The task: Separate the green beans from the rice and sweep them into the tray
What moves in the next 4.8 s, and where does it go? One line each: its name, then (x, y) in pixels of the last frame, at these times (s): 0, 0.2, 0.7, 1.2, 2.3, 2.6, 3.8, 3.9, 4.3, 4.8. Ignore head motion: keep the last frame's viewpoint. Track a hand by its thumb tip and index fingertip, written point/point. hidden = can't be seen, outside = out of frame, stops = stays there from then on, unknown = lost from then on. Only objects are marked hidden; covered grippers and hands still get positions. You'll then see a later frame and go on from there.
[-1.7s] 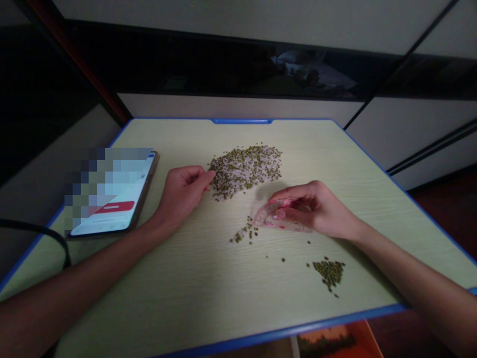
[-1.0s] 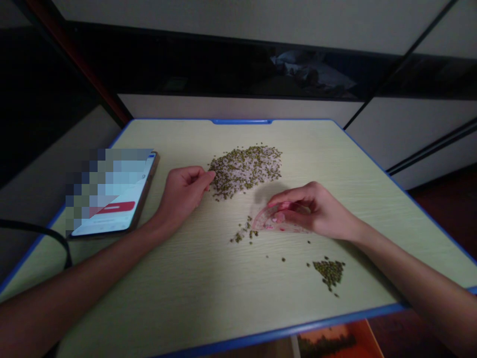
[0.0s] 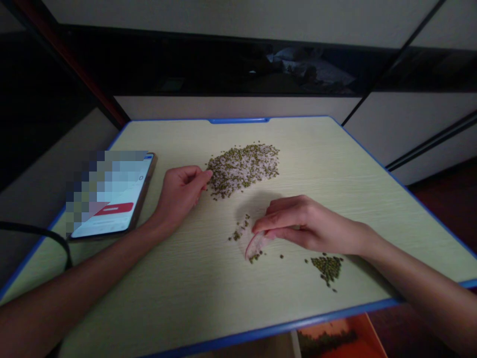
clear pink plastic protractor: (261, 242) (262, 252) (277, 271) (277, 272) (273, 286) (268, 289) (157, 301) (159, 298) (164, 309) (199, 311)
small bunch of green beans: (256, 258) (260, 267) (277, 288) (283, 291) hidden hidden (300, 308) stops
right hand: (267, 237)/(249, 241) (269, 248)/(252, 254) (282, 262)/(266, 274) (283, 263)/(266, 272) (299, 318)/(294, 325) (299, 311)/(292, 340) (157, 311)/(141, 347) (158, 307)/(139, 341) (157, 327)/(154, 353) (213, 328)/(196, 357)

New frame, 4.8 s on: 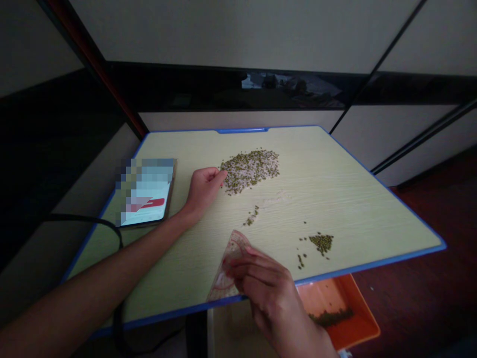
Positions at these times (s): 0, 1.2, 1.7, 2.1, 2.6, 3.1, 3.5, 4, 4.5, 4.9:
clear pink plastic protractor: (228, 270) (307, 250) (321, 244) (315, 207) (302, 209) (307, 220) (309, 225) (285, 199) (284, 210) (283, 205)
small bunch of green beans: (301, 261) (305, 263) (311, 257) (316, 252) (316, 252) (316, 252) hidden hidden hidden hidden
right hand: (240, 278)/(229, 299) (328, 266)/(317, 284) (354, 273)/(332, 276) (336, 208)/(326, 211) (307, 207)/(295, 212) (311, 219)/(297, 223) (312, 219)/(300, 221) (282, 194)/(279, 189) (279, 208)/(273, 204) (280, 199)/(274, 196)

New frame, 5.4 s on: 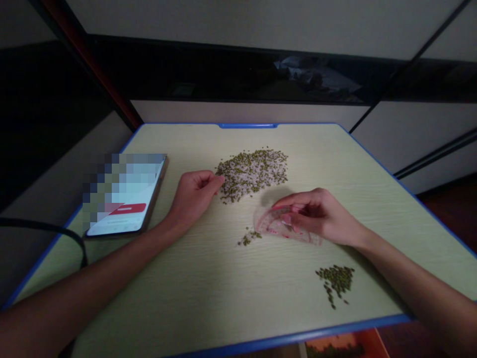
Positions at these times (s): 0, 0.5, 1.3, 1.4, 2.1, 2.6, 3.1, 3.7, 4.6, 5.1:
clear pink plastic protractor: (288, 225) (293, 226) (295, 229) (293, 225) (288, 229) (292, 236) (295, 230) (286, 229) (287, 238) (291, 231)
right hand: (282, 219)/(269, 214) (291, 222)/(279, 216) (289, 222)/(279, 219) (286, 220)/(276, 216) (283, 225)/(270, 221) (288, 230)/(275, 230) (289, 225)/(276, 223) (281, 224)/(269, 221) (284, 232)/(270, 230) (288, 225)/(274, 222)

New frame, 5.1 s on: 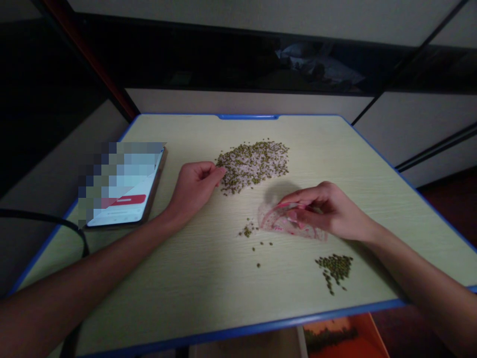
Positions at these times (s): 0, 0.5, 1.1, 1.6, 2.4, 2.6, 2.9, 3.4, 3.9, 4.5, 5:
right hand: (289, 216)/(274, 213) (291, 219)/(274, 216) (283, 218)/(270, 216) (283, 220)/(269, 219) (287, 219)/(272, 218) (281, 218)/(268, 215) (282, 219)/(269, 217) (279, 223)/(265, 221) (288, 215)/(274, 213) stops

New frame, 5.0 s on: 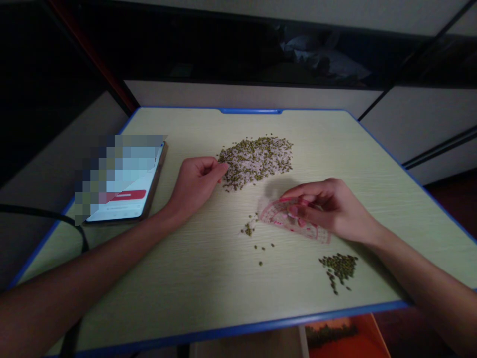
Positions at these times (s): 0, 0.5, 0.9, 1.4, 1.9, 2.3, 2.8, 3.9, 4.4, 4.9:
clear pink plastic protractor: (294, 219) (292, 213) (286, 216) (292, 205) (289, 209) (289, 213) (287, 218) (280, 231) (292, 223) (294, 220)
right hand: (293, 214)/(278, 208) (291, 208)/(283, 200) (282, 209)/(281, 202) (290, 198)/(290, 192) (284, 202)/(272, 198) (286, 207)/(272, 204) (285, 211)/(270, 208) (279, 225)/(264, 223) (293, 217)/(273, 214) (292, 214)/(275, 211)

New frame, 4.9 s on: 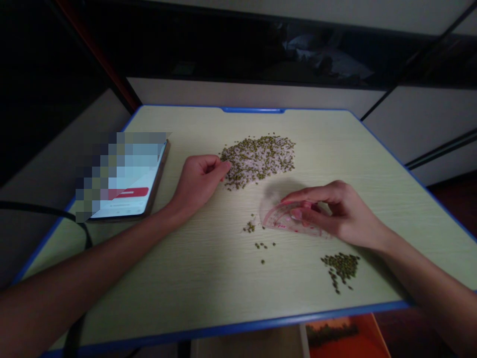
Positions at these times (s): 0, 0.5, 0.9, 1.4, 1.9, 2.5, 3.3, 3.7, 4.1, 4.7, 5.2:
clear pink plastic protractor: (296, 219) (287, 225) (288, 219) (291, 216) (292, 216) (289, 215) (292, 206) (255, 193) (234, 195) (244, 212) (266, 223)
right hand: (294, 213)/(277, 209) (288, 218)/(270, 215) (286, 211)/(272, 207) (286, 209)/(273, 203) (287, 207)/(276, 202) (286, 208)/(284, 204) (293, 200)/(294, 193) (256, 187)/(241, 187) (233, 190)/(223, 188) (247, 206)/(234, 207) (268, 216)/(253, 216)

